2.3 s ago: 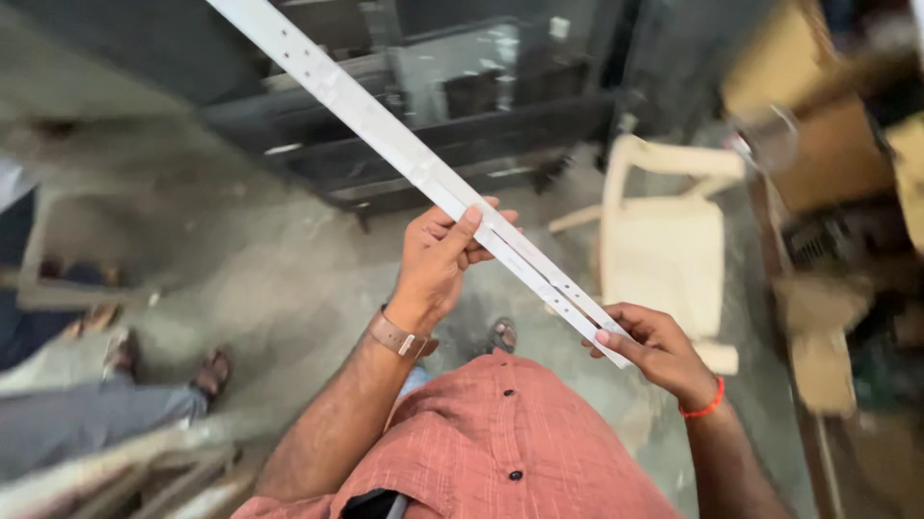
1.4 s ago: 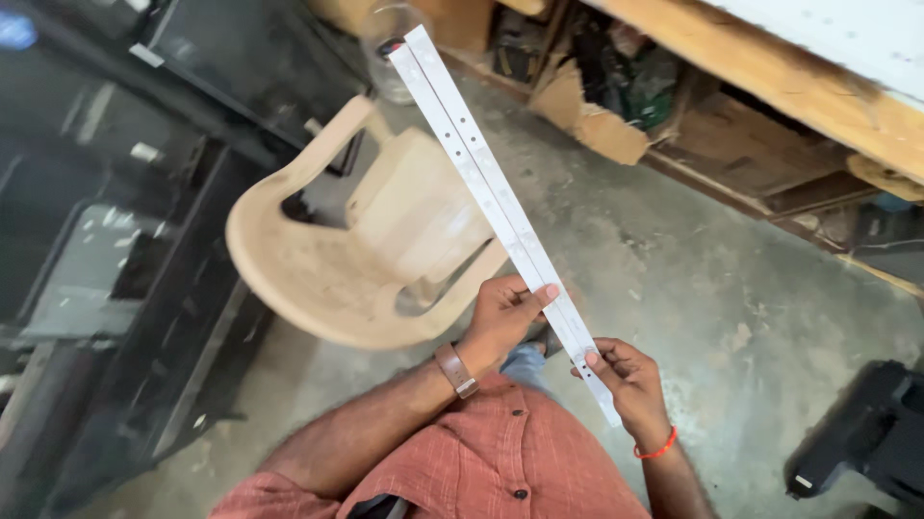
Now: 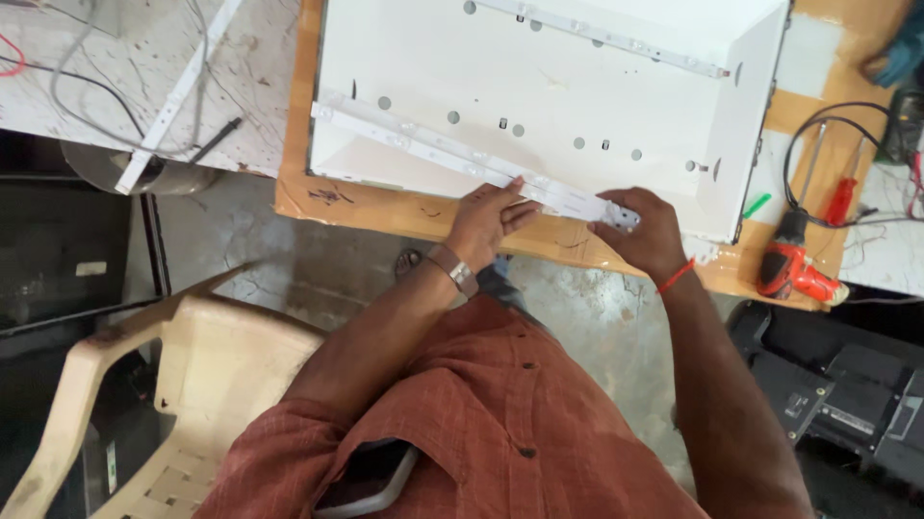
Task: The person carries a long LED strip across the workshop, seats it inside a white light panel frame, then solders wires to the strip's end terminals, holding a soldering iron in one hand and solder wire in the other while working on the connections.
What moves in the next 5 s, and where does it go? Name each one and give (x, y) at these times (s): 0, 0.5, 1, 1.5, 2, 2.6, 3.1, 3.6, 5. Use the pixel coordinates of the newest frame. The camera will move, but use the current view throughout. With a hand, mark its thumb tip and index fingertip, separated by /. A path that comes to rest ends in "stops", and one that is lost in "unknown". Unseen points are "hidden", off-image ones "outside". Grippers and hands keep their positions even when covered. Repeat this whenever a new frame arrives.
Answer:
white LED strip: (476, 170) (511, 144) (520, 150) (539, 145) (537, 148) (540, 143) (547, 140) (546, 137) (539, 138)
white LED strip: (479, 159) (495, 133) (533, 94) (558, 99) stops
left hand: (528, 167)/(523, 179) (530, 115)/(532, 120) (509, 143)/(503, 146) (438, 138)/(428, 96) (412, 144)/(412, 128) (420, 124)/(424, 118) (429, 121)/(431, 105) (427, 109)/(430, 98) (412, 112)/(411, 96)
right hand: (584, 222)/(595, 191) (594, 141)/(589, 129) (632, 94)/(630, 85) (630, 165)/(636, 143) (667, 164)/(667, 151) (671, 172)/(674, 155) (679, 178)/(701, 170) (661, 171)/(679, 157) (665, 164)/(675, 153)

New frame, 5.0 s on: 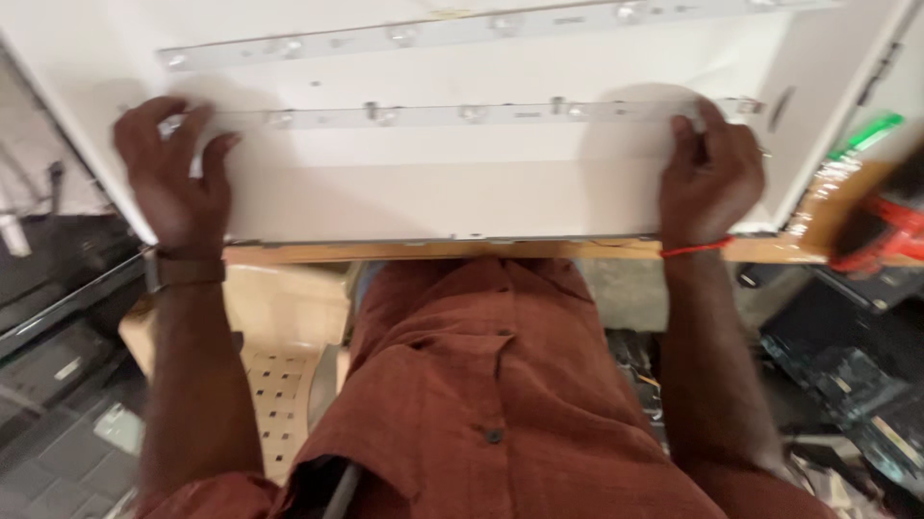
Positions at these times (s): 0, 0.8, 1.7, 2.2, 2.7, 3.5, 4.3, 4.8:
white LED strip: (465, 27) (465, 27) (465, 27) (465, 27) (465, 27) (459, 31) (455, 28) (443, 33)
left hand: (234, 120)/(216, 103) (212, 125)/(203, 111) (291, 180)/(250, 141) (288, 177)/(249, 136) (284, 173)/(244, 136) (315, 31)/outside (312, 2)/outside (290, 22)/(283, 10)
right hand: (679, 105)/(698, 86) (683, 111)/(693, 83) (674, 105)/(678, 122) (678, 101)/(684, 88) (684, 121)/(710, 77) outside unknown

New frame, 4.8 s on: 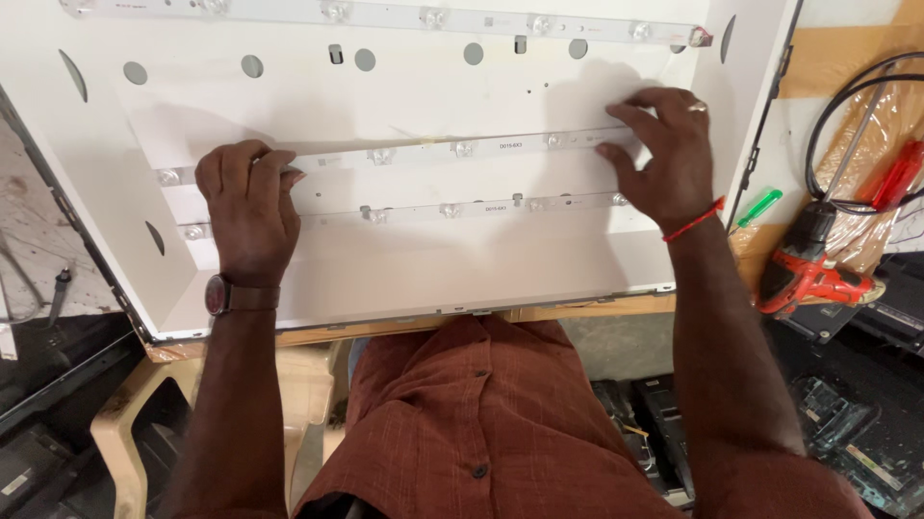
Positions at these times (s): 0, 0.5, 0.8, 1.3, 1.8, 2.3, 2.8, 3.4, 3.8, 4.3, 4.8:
white LED strip: (423, 151) (401, 137) (387, 92) (384, 76) (391, 72) (383, 71) (387, 85) stops
left hand: (301, 153)/(297, 146) (261, 147)/(260, 140) (255, 99)/(254, 83) (252, 73)/(246, 54) (258, 71)/(253, 59) (242, 56)/(209, 27) (240, 169)/(172, 142) (53, 254)/outside outside (173, 307)/(136, 289) (147, 422)/(100, 402)
right hand: (588, 138)/(601, 102) (595, 107)/(594, 96) (586, 52)/(570, 39) (601, 51)/(577, 31) (602, 41)/(584, 18) (596, 45)/(572, 22) unknown

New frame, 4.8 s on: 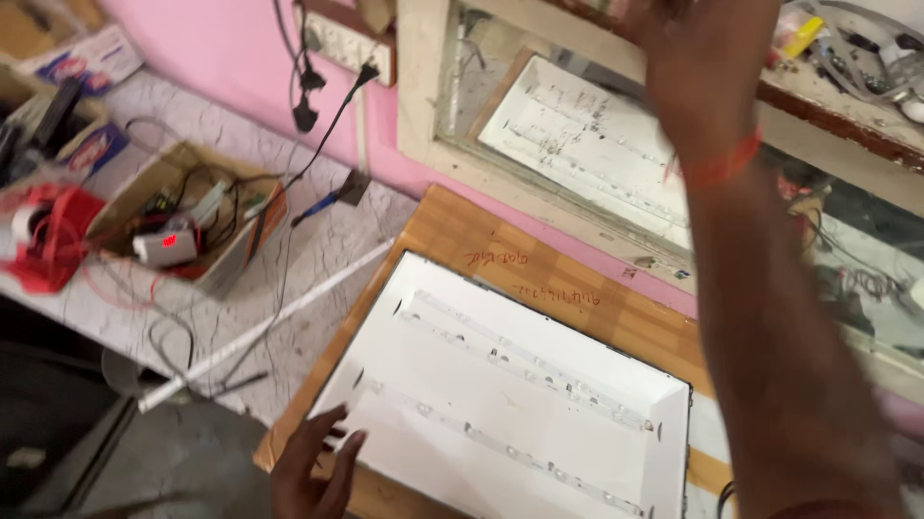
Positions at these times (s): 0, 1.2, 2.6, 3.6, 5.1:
green solder wire spool: hidden (196, 414) (355, 469) (399, 465) (606, 506)
blue-handled soldering iron: (321, 206) (321, 206) outside outside outside
left hand: (359, 434)/(343, 411) (213, 420)/(200, 394) (367, 480)/(348, 457) (413, 481)/(411, 453) (617, 513)/(622, 504)
right hand: (622, 10)/outside (349, 280)/(349, 281) outside outside outside

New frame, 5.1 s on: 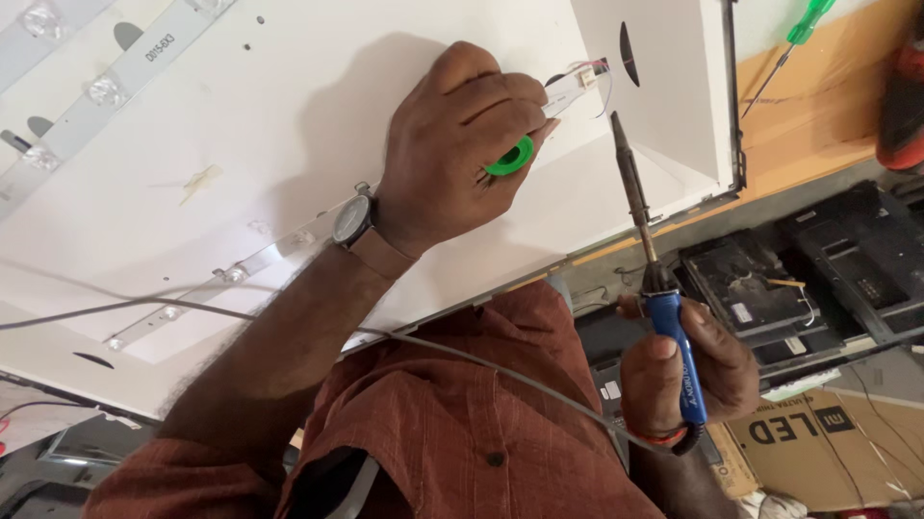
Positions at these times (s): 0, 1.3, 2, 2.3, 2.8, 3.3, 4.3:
green solder wire spool: (508, 154) (519, 151) (523, 145) (521, 144) (519, 135) (532, 134) (537, 135)
blue-handled soldering iron: (658, 288) (637, 249) (632, 242) (665, 268) (654, 251) (655, 239) (608, 234)
left hand: (545, 127)/(538, 122) (549, 123)/(541, 120) (548, 122)/(549, 116) (550, 122)/(544, 113) (548, 111)/(542, 98) (546, 123)/(552, 102) (544, 124)/(551, 100)
right hand: (679, 337)/(691, 308) (651, 294)/(668, 272) (644, 290)/(664, 278) (685, 314)/(699, 299) (671, 302)/(690, 281) (673, 289)/(697, 279) (610, 276)/(642, 270)

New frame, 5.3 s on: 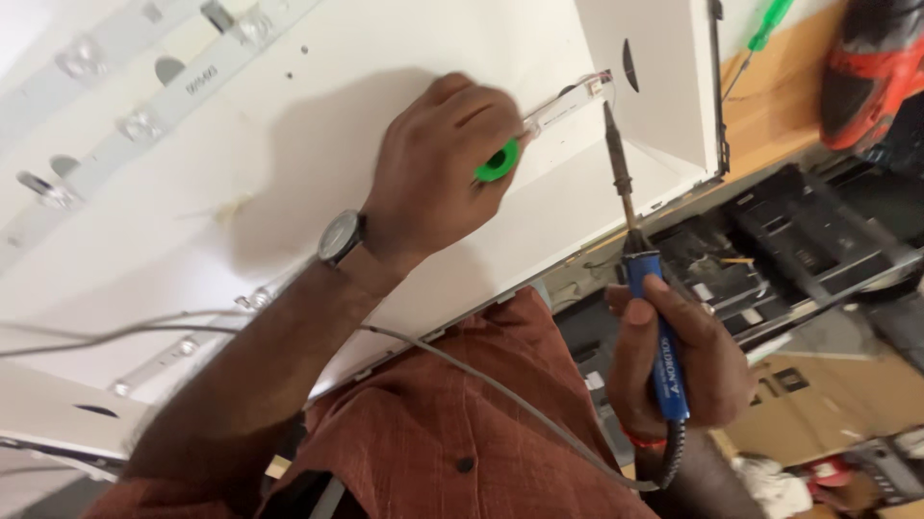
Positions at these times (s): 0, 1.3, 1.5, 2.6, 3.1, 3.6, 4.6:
green solder wire spool: (495, 160) (465, 197) (468, 201) (470, 198) (469, 199) (448, 190) (390, 90)
blue-handled soldering iron: (641, 255) (574, 221) (567, 218) (565, 213) (565, 205) (588, 297) (683, 284)
left hand: (522, 142)/(506, 137) (491, 173)/(485, 168) (489, 175)/(484, 170) (488, 172)/(487, 168) (490, 173)/(487, 165) (481, 159)/(470, 154) (572, 74)/(597, 64)
right hand: (641, 298)/(653, 287) (555, 246)/(573, 247) (548, 244)/(566, 243) (538, 236)/(559, 237) (542, 225)/(562, 226) (571, 339)/(603, 323) (663, 340)/(694, 316)

